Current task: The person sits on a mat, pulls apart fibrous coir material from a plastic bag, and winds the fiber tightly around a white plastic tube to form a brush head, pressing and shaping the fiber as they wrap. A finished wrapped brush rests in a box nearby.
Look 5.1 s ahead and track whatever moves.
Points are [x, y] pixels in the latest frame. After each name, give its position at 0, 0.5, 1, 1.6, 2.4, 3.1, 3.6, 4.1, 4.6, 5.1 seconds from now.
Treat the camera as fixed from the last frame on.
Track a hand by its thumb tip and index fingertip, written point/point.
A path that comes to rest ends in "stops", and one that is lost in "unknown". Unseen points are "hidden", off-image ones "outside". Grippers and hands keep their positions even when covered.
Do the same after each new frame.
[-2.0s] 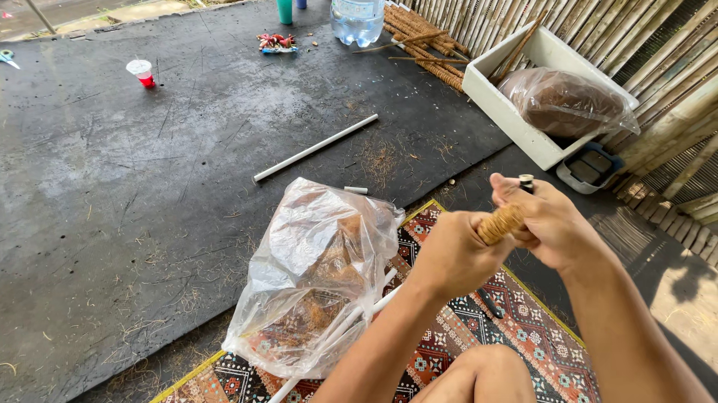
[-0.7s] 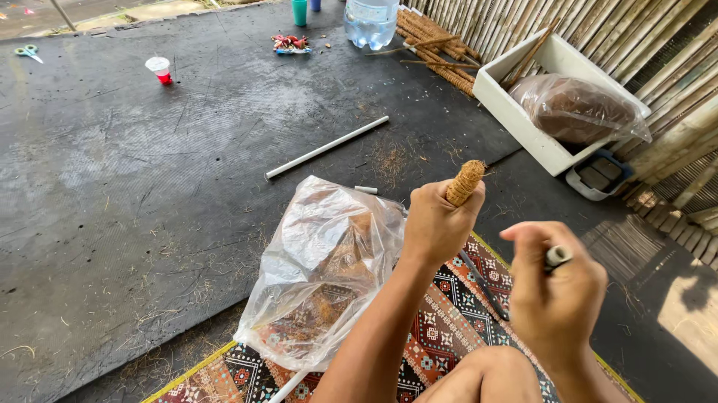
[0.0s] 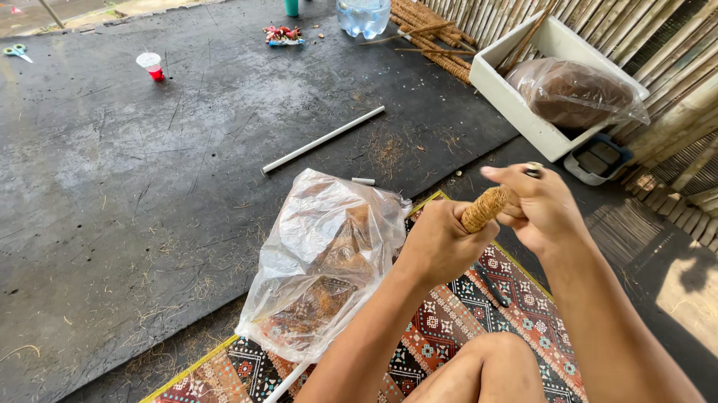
white plastic tube wrapped with coir: [478, 215] [517, 253] [447, 192] [467, 208] [429, 279] [438, 186] [443, 192] [466, 230] [420, 286] [488, 205]
black thread spool: [533, 171] [443, 196] [471, 240] [543, 199] [517, 226] [492, 253] [517, 245] [505, 182] [486, 229] [462, 291]
left hand: [492, 228]/[472, 245] [534, 259]/[517, 262] [465, 191]/[449, 217] [487, 207]/[466, 233] [529, 251]/[523, 232] [459, 179]/[442, 215] [464, 187]/[441, 222] [492, 243]/[466, 264] [542, 257]/[528, 257] [508, 207]/[481, 231]
right hand: [490, 174]/[534, 188] [459, 209]/[459, 202] [451, 221]/[471, 235] [522, 175]/[535, 218] [481, 232]/[483, 237] [462, 221]/[488, 264] [486, 220]/[508, 269] [481, 171]/[504, 203] [453, 223]/[456, 220] [445, 261]/[462, 265]

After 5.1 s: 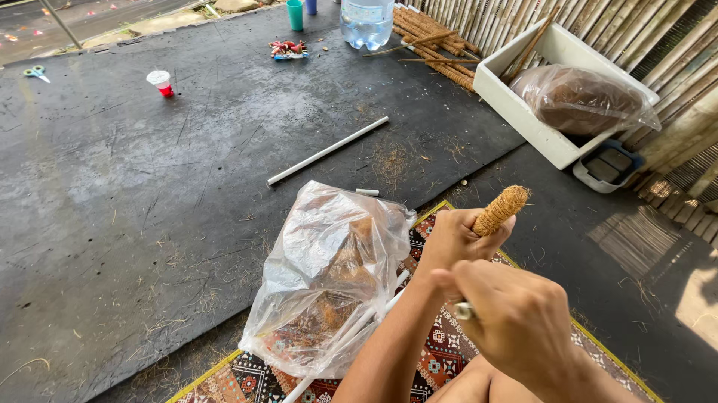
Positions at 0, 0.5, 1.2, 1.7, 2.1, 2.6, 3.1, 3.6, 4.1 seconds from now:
white plastic tube wrapped with coir: [490, 219] [473, 218] [558, 325] [520, 244] [462, 222] [462, 248] [427, 299] [446, 252] [502, 308]
black thread spool: [463, 310] [568, 280] [475, 265] [558, 323] [576, 316] [511, 189] [502, 215] [492, 246] [505, 257]
left hand: [511, 221]/[484, 246] [496, 221]/[472, 245] [563, 335]/[546, 334] [542, 261]/[530, 263] [485, 222]/[460, 251] [481, 264]/[465, 281] [537, 275]/[536, 254] [420, 224]/[454, 263] [485, 281]/[494, 313]
right hand: [445, 279]/[463, 283] [541, 244]/[521, 272] [474, 276]/[490, 276] [529, 283]/[530, 278] [545, 272]/[526, 277] [474, 205]/[506, 214] [448, 265]/[455, 266] [480, 240]/[488, 270] [474, 282]/[494, 293]

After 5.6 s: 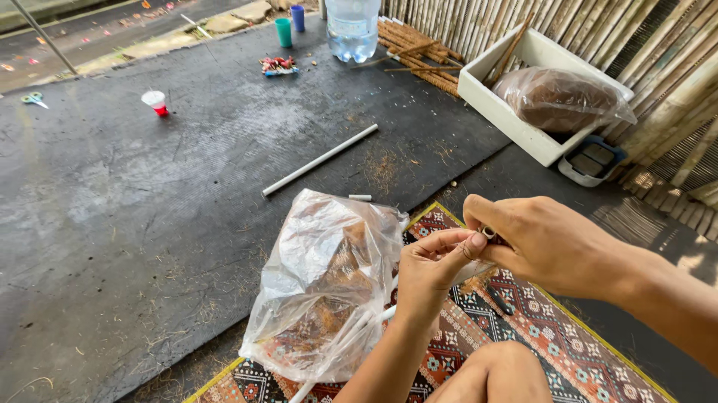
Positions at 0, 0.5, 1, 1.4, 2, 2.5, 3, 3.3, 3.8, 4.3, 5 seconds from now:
white plastic tube wrapped with coir: [471, 269] [469, 264] [440, 271] [432, 271] [440, 266] [442, 275] [439, 263] [424, 266] [339, 265] [342, 254] [391, 297]
black thread spool: [490, 234] [463, 228] [438, 223] [424, 228] [413, 212] [372, 199] [337, 206] [312, 230] [273, 287] [255, 300] [325, 327]
left hand: [476, 242]/[478, 239] [476, 220]/[477, 224] [458, 227]/[425, 209] [442, 239]/[435, 238] [425, 216]/[415, 218] [391, 191]/[381, 221] [361, 190]/[339, 235] [335, 212]/[333, 244] [291, 271]/[278, 306] [270, 282]/[262, 314] [336, 320]/[330, 328]
right hand: [467, 255]/[479, 226] [466, 240]/[454, 215] [449, 253]/[425, 210] [432, 257]/[432, 221] [426, 230]/[438, 223] [468, 266]/[461, 255] [450, 224]/[443, 217] [422, 216]/[431, 215] [320, 256]/[325, 248] [331, 261]/[342, 274] [385, 299]/[390, 292]

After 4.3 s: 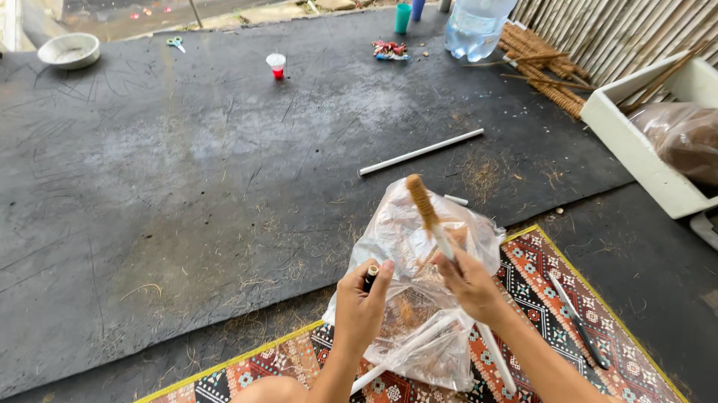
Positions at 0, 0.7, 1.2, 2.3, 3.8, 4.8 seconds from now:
white plastic tube wrapped with coir: [451, 255] [476, 312] [482, 325] [465, 313] [506, 264] [482, 258]
black thread spool: [370, 276] [403, 321] [398, 329] [470, 319] hidden hidden
tuft of brown coir fiber: hidden hidden hidden hidden [422, 230] [442, 245]
left hand: [389, 264]/[374, 292] [416, 317]/[406, 323] [411, 325]/[401, 330] [409, 307]/[403, 276] [424, 244]/[423, 257] [447, 259]/[435, 239]
right hand: [442, 259]/[443, 275] [470, 312]/[475, 306] [482, 327]/[488, 316] [460, 313]/[469, 314] [475, 255]/[482, 265] [451, 256]/[451, 259]

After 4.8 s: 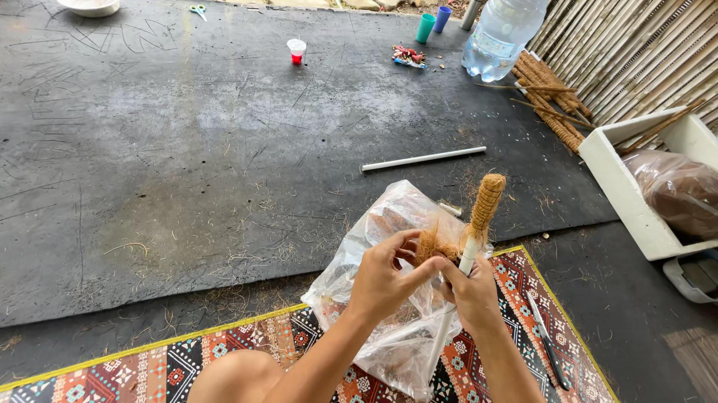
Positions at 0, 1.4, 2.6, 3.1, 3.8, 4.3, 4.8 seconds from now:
white plastic tube wrapped with coir: [466, 264] [470, 258] [495, 240] [471, 247] [451, 253] [440, 260] [425, 268]
tuft of brown coir fiber: [431, 246] [429, 254] [436, 240] [429, 228] [403, 216] [410, 223] [405, 223]
left hand: [434, 259]/[425, 238] [413, 250]/[412, 249] [430, 232]/[436, 242] [425, 226]/[433, 230] [408, 211]/[414, 207] [412, 217]/[426, 211] [400, 214]/[408, 203]
right hand: [437, 258]/[437, 262] [438, 252]/[437, 261] [462, 225]/[456, 228] [439, 237]/[440, 237] [426, 243]/[433, 254] [423, 254]/[423, 244] [408, 264]/[410, 274]

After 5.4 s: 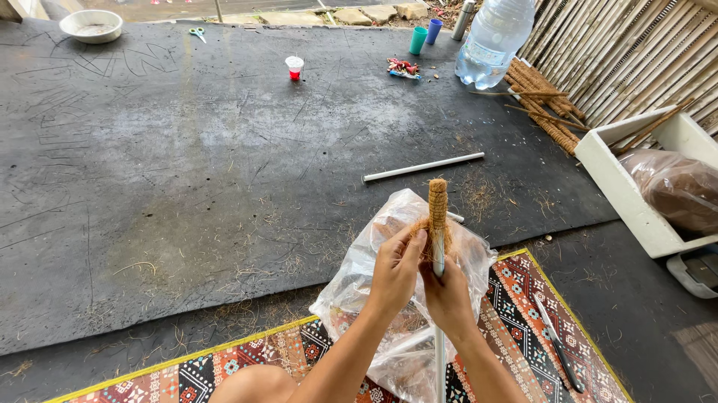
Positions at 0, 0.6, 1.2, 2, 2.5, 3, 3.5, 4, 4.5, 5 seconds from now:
white plastic tube wrapped with coir: [439, 269] [433, 278] [428, 289] [427, 295] [456, 264] [420, 284] [433, 301] [392, 276] [440, 314] [513, 277]
black thread spool: hidden hidden hidden [538, 209] [556, 229] [546, 298] [555, 313] [542, 328] [553, 311] [617, 342]
tuft of brown coir fiber: [430, 241] [434, 257] [427, 259] [435, 255] hidden hidden hidden hidden hidden hidden
left hand: [423, 234]/[437, 229] [426, 240]/[440, 242] [438, 247]/[435, 261] [457, 252]/[447, 262] [480, 272]/[458, 276] [506, 300]/[506, 306] [524, 297]/[518, 301] [492, 310]/[478, 324] [534, 344]/[527, 343] [539, 274]/[528, 282]
right hand: [424, 262]/[424, 269] [419, 271]/[417, 282] [414, 297]/[422, 269] [506, 199]/[539, 233] [522, 219]/[557, 255] [524, 295]/[548, 313] [532, 295]/[540, 329] [524, 320]/[540, 334] [532, 304]/[538, 328] [595, 308]/[598, 362]

